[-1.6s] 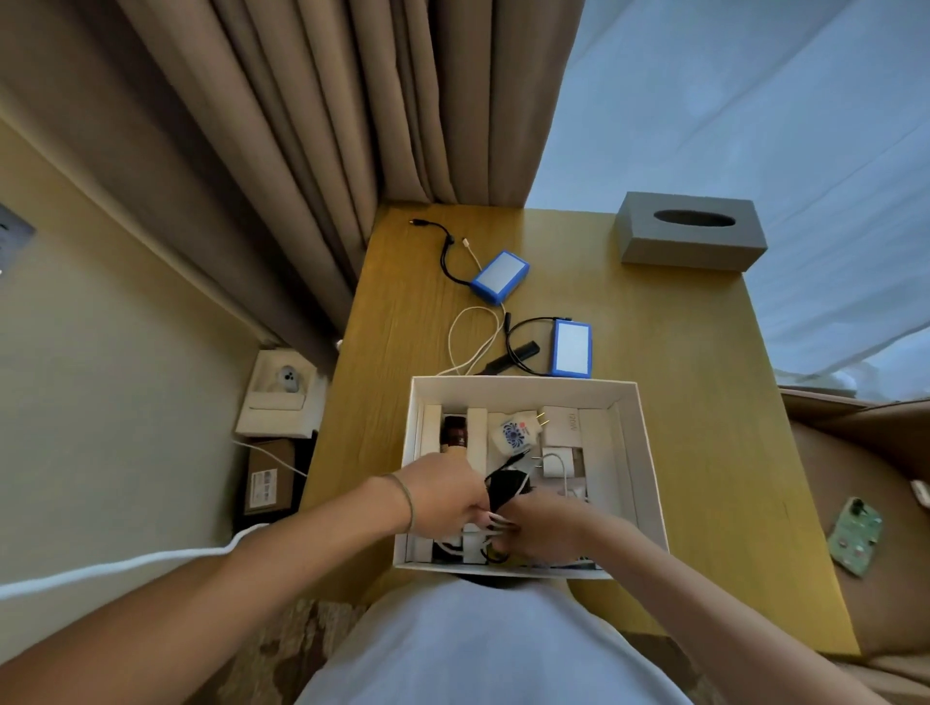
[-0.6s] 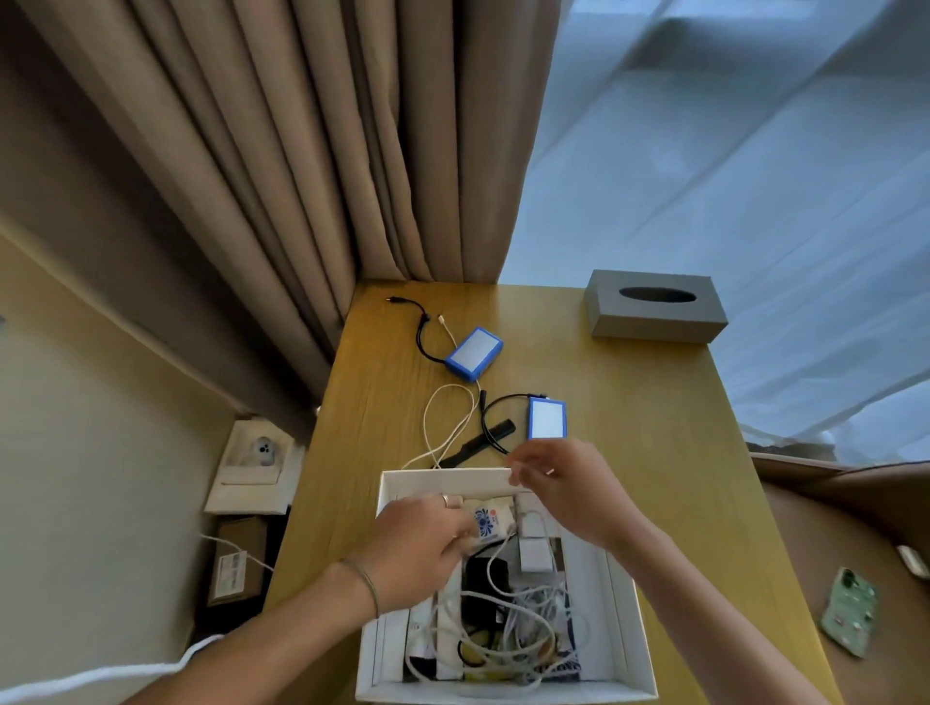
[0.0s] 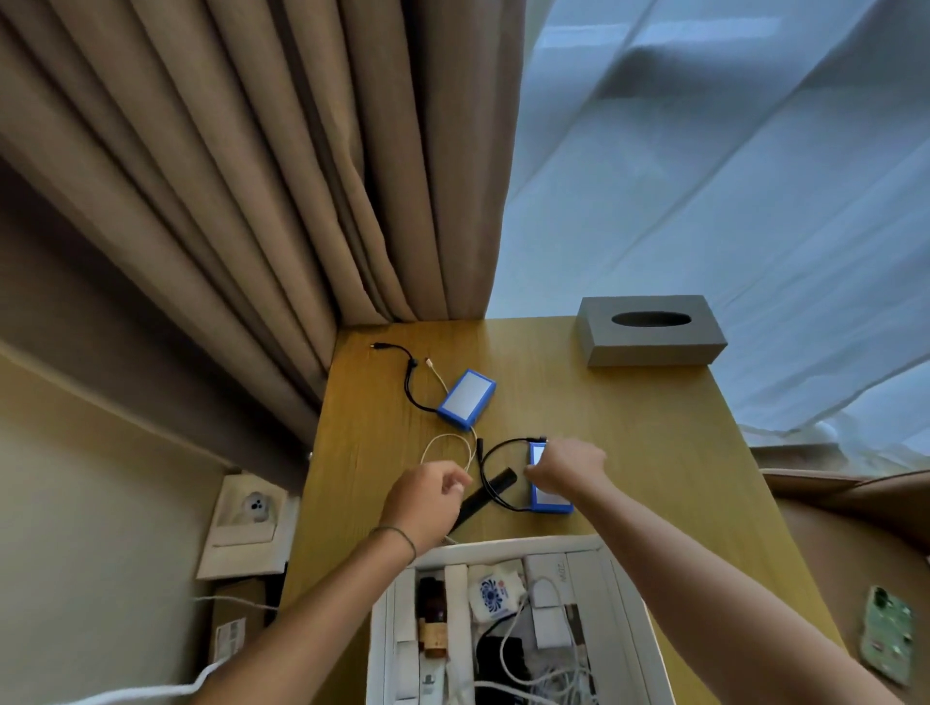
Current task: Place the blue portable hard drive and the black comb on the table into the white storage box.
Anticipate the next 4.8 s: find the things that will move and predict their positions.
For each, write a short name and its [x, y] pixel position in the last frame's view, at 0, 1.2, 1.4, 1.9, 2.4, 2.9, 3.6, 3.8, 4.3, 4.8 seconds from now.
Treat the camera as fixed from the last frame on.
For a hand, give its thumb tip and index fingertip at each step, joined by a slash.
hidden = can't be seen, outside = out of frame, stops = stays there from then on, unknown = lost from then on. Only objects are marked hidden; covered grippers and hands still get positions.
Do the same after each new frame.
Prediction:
blue portable hard drive: [546, 478] [558, 487] [563, 506] [546, 616] [578, 587] [581, 583] [582, 608] stops
left hand: [457, 482]/[473, 482] [499, 482]/[518, 558] [542, 689]/[510, 695] [491, 693]/outside [483, 649]/[471, 648] [452, 639]/[450, 633] [461, 439]/[461, 440] [473, 421]/[466, 399] [485, 415]/[460, 368] [486, 409]/[449, 373]
right hand: [526, 463]/[555, 475] [559, 516]/[563, 459] [563, 541]/[561, 462] [551, 662]/[561, 582] [572, 592]/[585, 579] [568, 600]/[581, 603] [518, 435]/[517, 435] [519, 431]/[515, 433] [521, 451]/[514, 453] [468, 402]/[462, 402]

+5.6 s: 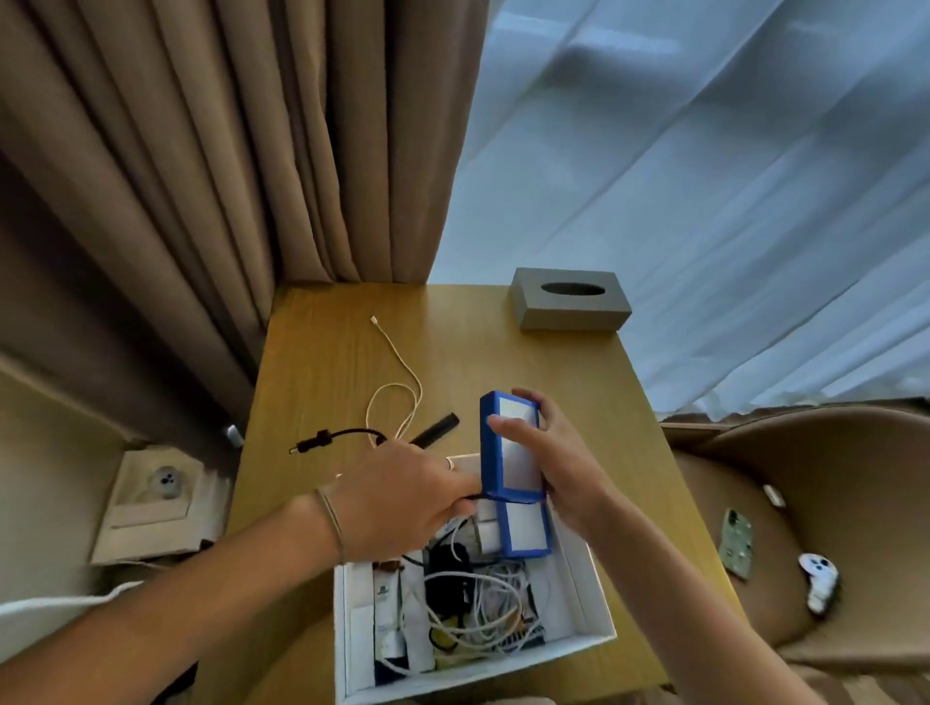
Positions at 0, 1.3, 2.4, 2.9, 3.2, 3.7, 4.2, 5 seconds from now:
blue portable hard drive: [513, 446] [526, 611] [527, 587] stops
thin white data cable: [397, 398] [397, 398] [400, 398] [403, 407] [394, 394] [400, 382] [364, 344] [418, 384]
left hand: [479, 502]/[475, 499] [460, 560]/[477, 570] [392, 446]/[377, 451] [386, 455]/[381, 452] [382, 430]/[384, 437] [412, 375]/[411, 393] [333, 274]/[384, 291] [464, 371]/[454, 396]
right hand: [488, 431]/[503, 403] [525, 553]/[533, 555] [454, 407]/[447, 415] [460, 418]/[451, 430] [468, 414]/[455, 420] [416, 374]/[410, 329] [384, 342]/[375, 381] [455, 342]/[448, 370]

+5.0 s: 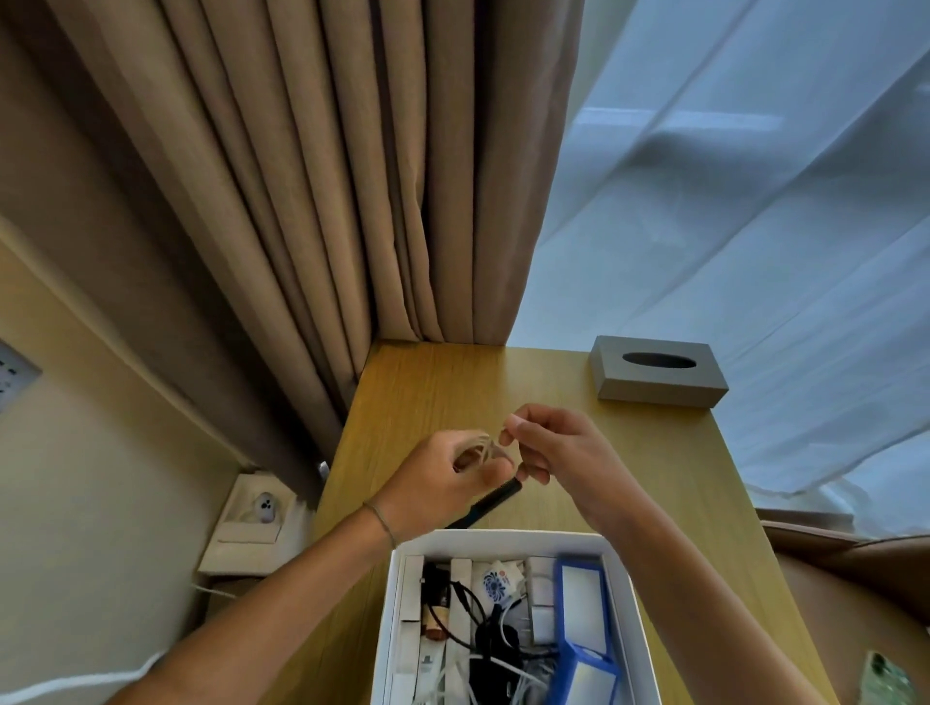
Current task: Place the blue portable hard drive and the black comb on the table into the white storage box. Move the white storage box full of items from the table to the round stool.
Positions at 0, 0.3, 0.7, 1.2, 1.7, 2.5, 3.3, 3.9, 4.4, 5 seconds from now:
white storage box: [511, 625] [511, 625] [511, 625] [511, 625] [511, 625] [511, 625] [511, 625] [511, 625] [511, 625] [510, 651]
thin white data cable: [477, 452] [464, 491] [447, 573] [506, 635] [504, 698] [497, 685] stops
black comb: [488, 503] [488, 503] [488, 503] [488, 503] [488, 503] [460, 524] [457, 462] [478, 642] [460, 651] [459, 643]
left hand: [510, 452]/[504, 473] [483, 473]/[474, 512] [442, 520]/[464, 564] [523, 657]/[517, 660] outside/[514, 664] [413, 513]/[428, 538] [412, 518]/[427, 541] [411, 521]/[427, 542] [410, 514]/[425, 529] [401, 638]/[377, 685]
right hand: [507, 420]/[498, 447] [504, 469]/[499, 500] [472, 579]/[478, 625] [529, 605]/[521, 622] [529, 590]/[517, 599] [481, 501]/[469, 498] [472, 472]/[468, 473] [481, 626]/[482, 631] [466, 621]/[483, 646] [610, 620]/[653, 666]

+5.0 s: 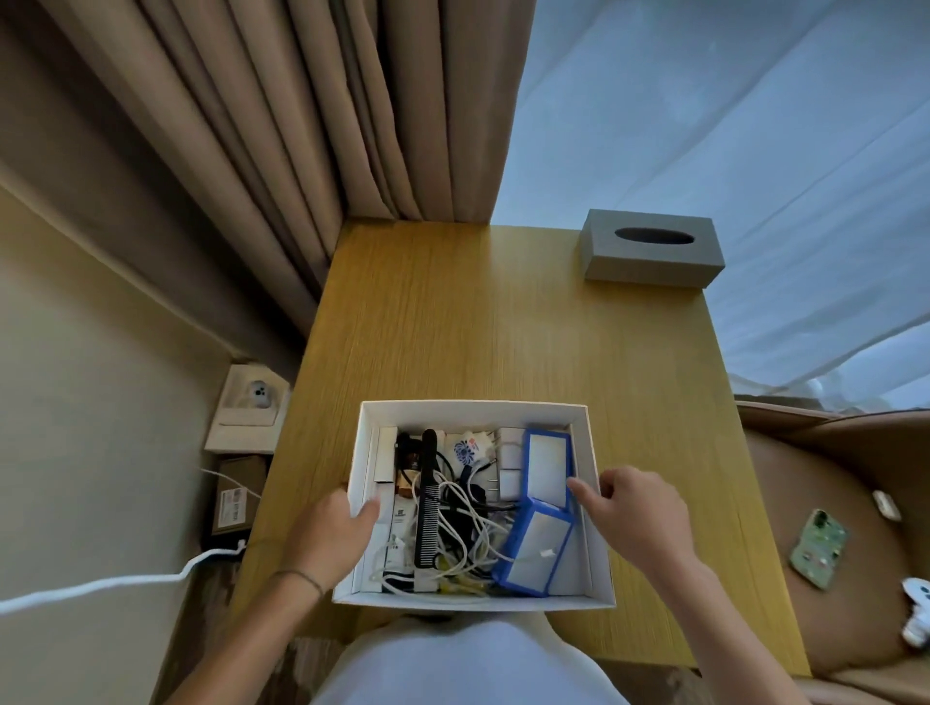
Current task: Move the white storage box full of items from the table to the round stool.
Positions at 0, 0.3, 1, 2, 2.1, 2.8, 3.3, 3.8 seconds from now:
white storage box: [474, 503] [479, 501] [551, 500] outside outside hidden hidden hidden
left hand: [372, 493]/[350, 530] [358, 485]/[357, 520] [439, 431]/[435, 455] outside outside unknown
right hand: [569, 477]/[605, 513] [590, 497]/[580, 502] [678, 573]/[665, 581] outside unknown

